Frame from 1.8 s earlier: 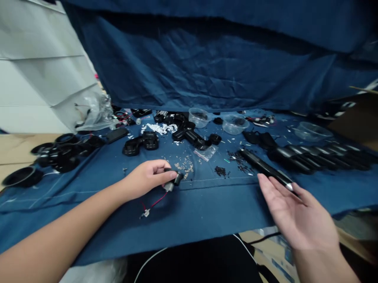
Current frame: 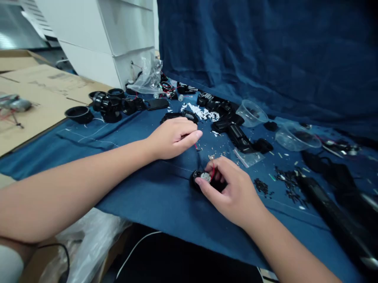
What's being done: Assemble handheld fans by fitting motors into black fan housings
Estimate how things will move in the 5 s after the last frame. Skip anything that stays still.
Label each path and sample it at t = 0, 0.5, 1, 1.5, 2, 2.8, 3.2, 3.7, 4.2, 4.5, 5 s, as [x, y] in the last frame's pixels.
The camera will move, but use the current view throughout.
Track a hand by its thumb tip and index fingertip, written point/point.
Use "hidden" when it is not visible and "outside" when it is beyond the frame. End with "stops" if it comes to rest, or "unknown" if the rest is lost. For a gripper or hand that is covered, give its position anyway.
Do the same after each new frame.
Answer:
round black fan housing with wired motor: [202, 180] [194, 181] [196, 182] [200, 178] [206, 181] [211, 207] [208, 204] [209, 204] stops
tiny black plastic piece: hidden hidden hidden hidden hidden hidden hidden hidden [261, 221] [262, 229] [258, 230]
left hand: [201, 134]/[185, 143] [204, 140]/[199, 150] [213, 150]/[207, 157] [206, 204]/[199, 171] [206, 197]/[203, 180] [212, 225]/[218, 202] [206, 224]/[218, 202] [199, 228]/[218, 202] [202, 230]/[221, 201] [205, 226]/[222, 199] [205, 229]/[222, 201]
right hand: [199, 178]/[207, 177] [192, 187]/[200, 178] [208, 164]/[202, 153] [219, 160]/[215, 157] [231, 163]/[223, 161] [271, 196]/[270, 186] [303, 192]/[301, 185] [291, 196]/[296, 197] [269, 224]/[273, 221] [269, 237]/[265, 229] [262, 234]/[261, 233]

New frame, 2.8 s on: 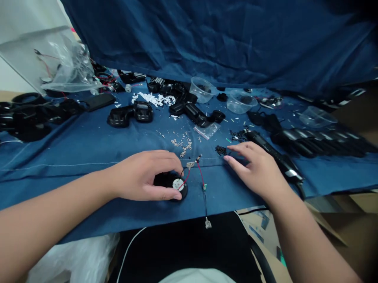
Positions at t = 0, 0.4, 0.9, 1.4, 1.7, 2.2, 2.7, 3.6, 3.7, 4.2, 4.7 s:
tiny black plastic piece: hidden hidden hidden [222, 180] [225, 186] [223, 188] [210, 191] [184, 197] [183, 197] hidden hidden
left hand: [180, 202]/[183, 180] [178, 204]/[184, 181] [174, 209]/[186, 180] [175, 210]/[187, 178] [177, 206]/[187, 176] [177, 208]/[188, 178] [175, 205]/[186, 183] stops
right hand: [227, 158]/[226, 150] [249, 146]/[248, 141] [244, 152]/[247, 152] [227, 180]/[230, 177] [231, 189]/[227, 184] [225, 189]/[225, 189] unknown

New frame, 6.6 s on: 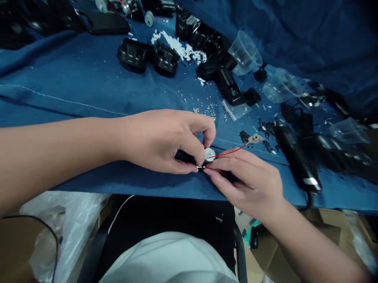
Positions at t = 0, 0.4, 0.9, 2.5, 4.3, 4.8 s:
black electric screwdriver: [297, 156] [297, 156] [297, 156] hidden outside outside
left hand: [195, 164]/[197, 170] [196, 163]/[198, 171] [196, 164]/[195, 168] [200, 170]/[196, 169] [203, 166]/[205, 169] [203, 167]/[204, 170]

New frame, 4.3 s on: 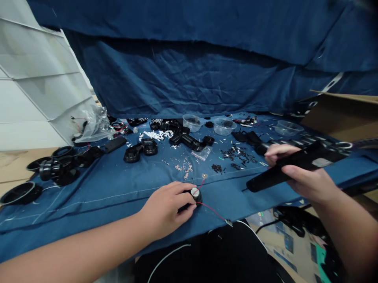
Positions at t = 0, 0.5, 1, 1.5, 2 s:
black electric screwdriver: [292, 165] [246, 136] [224, 145] [240, 152] [262, 170]
right hand: [279, 167]/[273, 157] [243, 129]/[244, 132] [222, 139]/[225, 141] [242, 141]/[243, 146] [269, 159]/[267, 164]

